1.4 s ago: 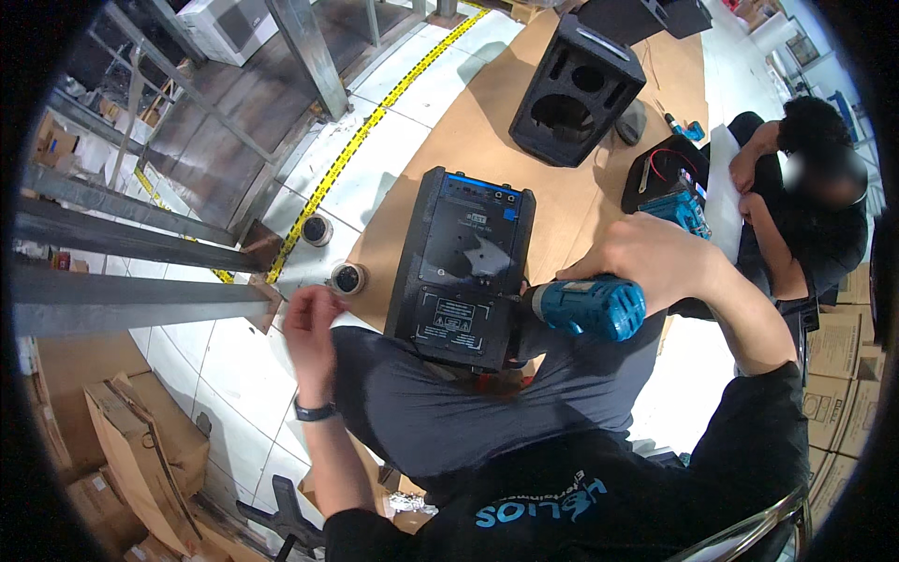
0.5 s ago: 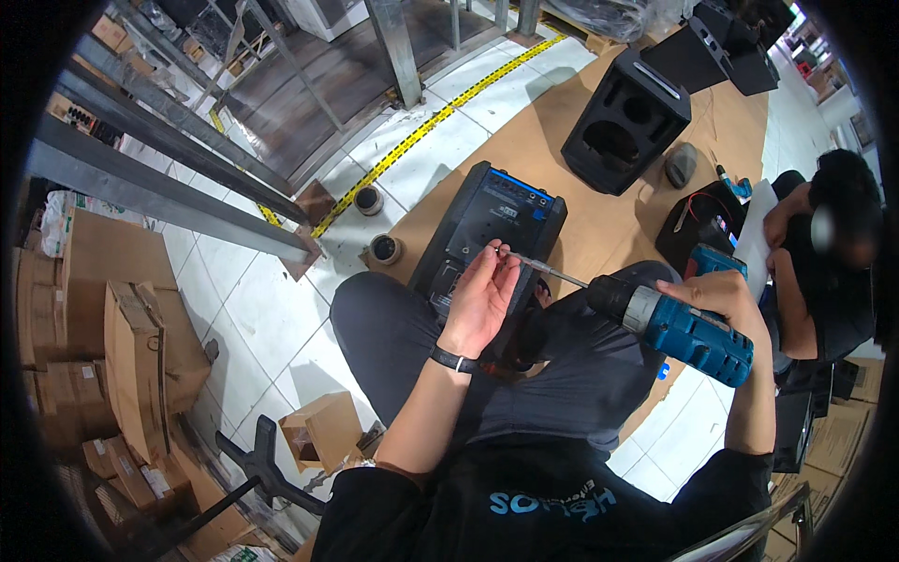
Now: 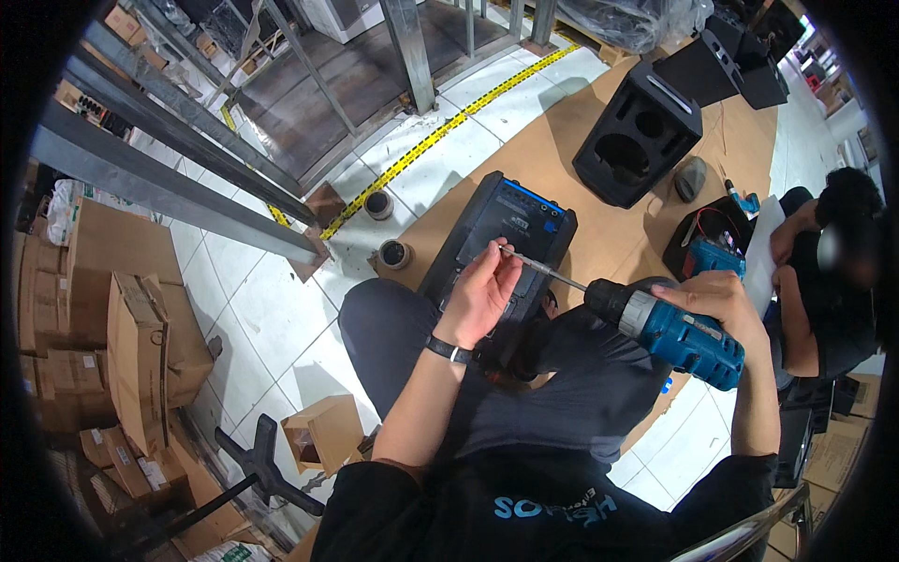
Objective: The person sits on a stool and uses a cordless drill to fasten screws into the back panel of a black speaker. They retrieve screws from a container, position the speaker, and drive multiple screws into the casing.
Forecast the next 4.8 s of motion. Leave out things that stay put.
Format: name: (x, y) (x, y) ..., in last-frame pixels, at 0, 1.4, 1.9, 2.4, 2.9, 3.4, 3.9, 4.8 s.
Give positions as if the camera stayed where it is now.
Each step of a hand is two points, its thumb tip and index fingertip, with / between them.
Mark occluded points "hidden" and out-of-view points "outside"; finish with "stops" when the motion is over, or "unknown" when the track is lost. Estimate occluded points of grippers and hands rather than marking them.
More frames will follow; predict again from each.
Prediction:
teal cordless drill: (677, 334) (584, 149) (545, 132) (514, 122) stops
small black screw: (504, 250) (494, 199) (496, 199) hidden hidden hidden hidden hidden
left hand: (487, 249)/(501, 243) (494, 208)/(497, 198) (500, 201)/(496, 197) (497, 202)/(494, 193) (518, 127)/(504, 86) (508, 125)/(500, 97) (510, 127)/(502, 100) (516, 120)/(507, 95)
right hand: (677, 339)/(656, 291) (601, 180)/(588, 167) (569, 165)/(566, 154) (540, 161)/(539, 148) (545, 160)/(541, 146) (536, 162)/(533, 145) (538, 159)/(534, 146) (537, 162)/(525, 146)

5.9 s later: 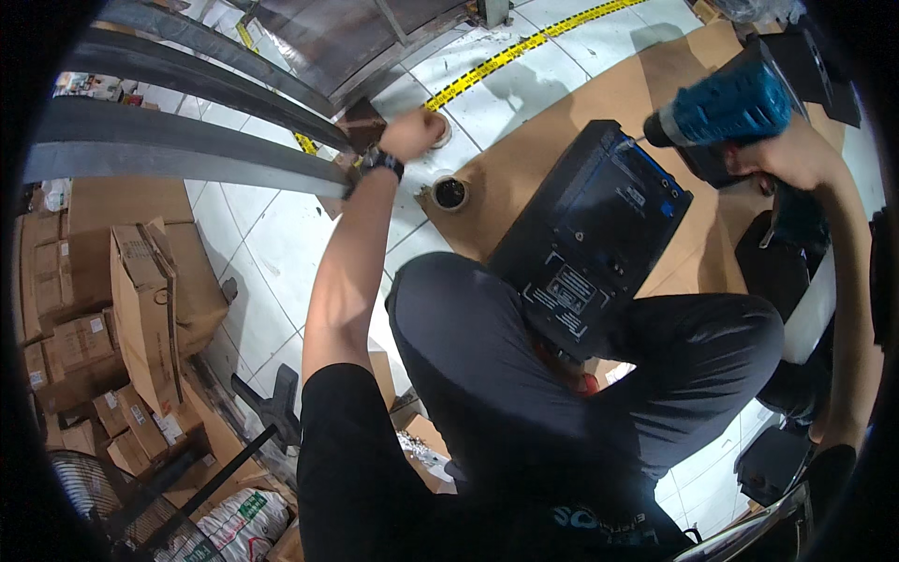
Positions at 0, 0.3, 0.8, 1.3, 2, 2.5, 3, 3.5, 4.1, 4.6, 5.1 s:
teal cordless drill: (723, 110) (749, 144) (752, 132) (738, 130) (709, 110) (712, 111) (777, 331) (745, 367) (755, 383) (757, 377) (759, 391)
left hand: (443, 123)/(435, 125) (439, 199)/(441, 199) (444, 199)/(446, 198) (439, 196)/(438, 200) (431, 180)/(423, 178) (569, 266)/(554, 253) (561, 256)/(557, 249) (555, 246)/(549, 241) (547, 210)/(547, 210) (547, 212)/(557, 208) (557, 214)/(563, 211)
right hand: (739, 167)/(743, 153) (747, 185)/(745, 171) (749, 183)/(741, 160) (739, 185)/(734, 157) (720, 172)/(715, 150) (736, 175)/(725, 146) (770, 350)/(766, 301) (745, 372)/(738, 329) (747, 382)/(751, 334) (749, 366)/(752, 326) (758, 375)/(759, 339)

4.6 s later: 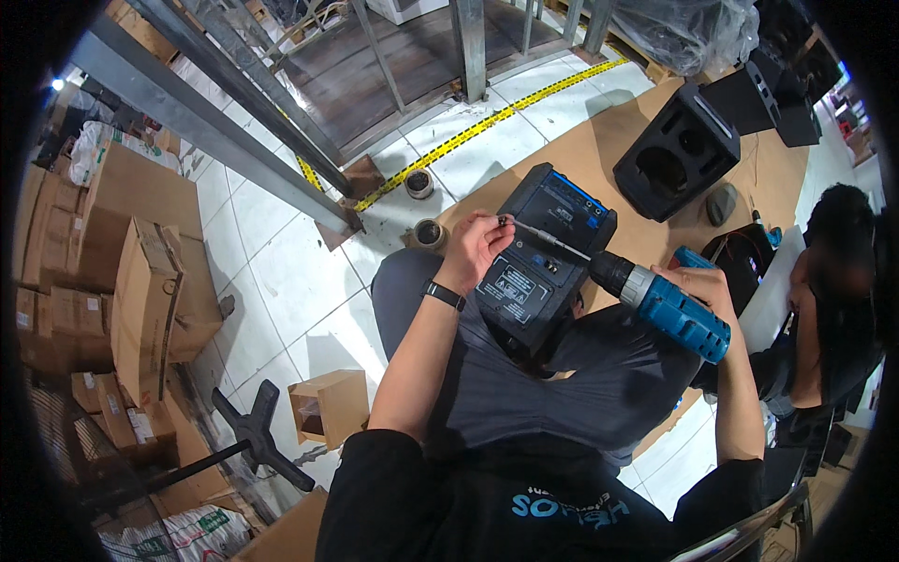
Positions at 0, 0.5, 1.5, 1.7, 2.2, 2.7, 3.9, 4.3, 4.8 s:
teal cordless drill: (674, 312) (677, 320) (686, 283) (671, 272) (654, 262) (652, 259) (570, 217) (576, 209) (568, 218)
small black screw: (503, 219) (510, 224) (541, 245) (542, 260) (536, 263) hidden hidden hidden hidden
left hand: (490, 218)/(496, 215) (498, 221)/(503, 220) (512, 238)/(512, 239) (521, 251)/(518, 254) (531, 251)/(526, 253) (521, 241)/(518, 242) stops
right hand: (664, 304)/(653, 268) (674, 309)/(657, 272) (688, 304)/(687, 282) (675, 297)/(669, 270) (662, 290)/(648, 261) (664, 286)/(649, 253) (595, 245)/(588, 226) (602, 239)/(593, 219) (598, 250)/(591, 211)

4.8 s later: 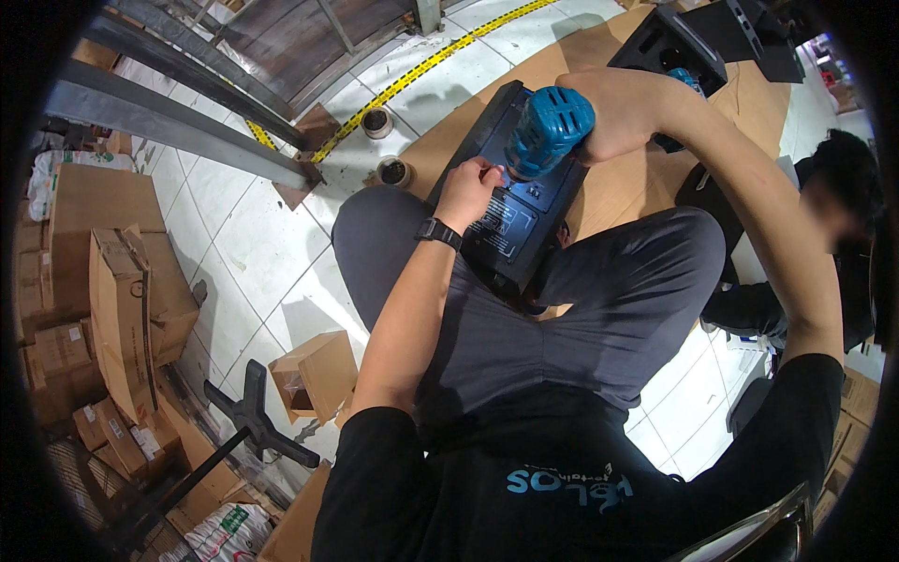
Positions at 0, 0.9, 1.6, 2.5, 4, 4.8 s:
teal cordless drill: (549, 131) (559, 134) (582, 157) (653, 176) (603, 88) (571, 55)
small black screw: hidden hidden hidden (459, 122) (497, 132) hidden
left hand: (499, 169)/(495, 175) (491, 169)/(490, 174) (467, 134)/(469, 133) (441, 120)/(454, 117) (491, 146)/(495, 133) (488, 130)/(489, 120)
right hand: (589, 165)/(575, 122) (596, 160)/(573, 114) (606, 163)/(582, 142) (644, 175)/(621, 131) (629, 126)/(609, 106) (600, 97)/(589, 82)

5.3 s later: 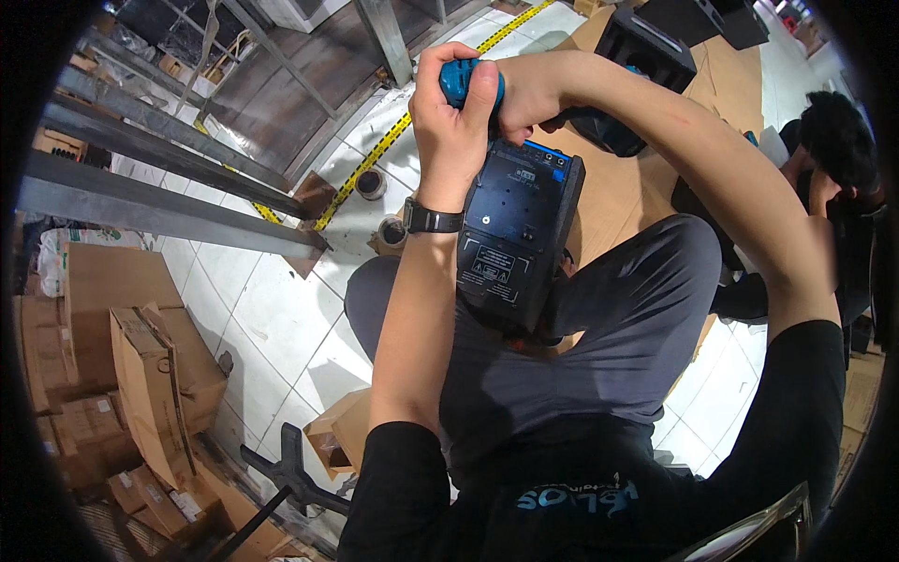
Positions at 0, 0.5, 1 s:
left hand: (495, 63)/(467, 47) (476, 63)/(457, 55) (480, 63)/(462, 57)

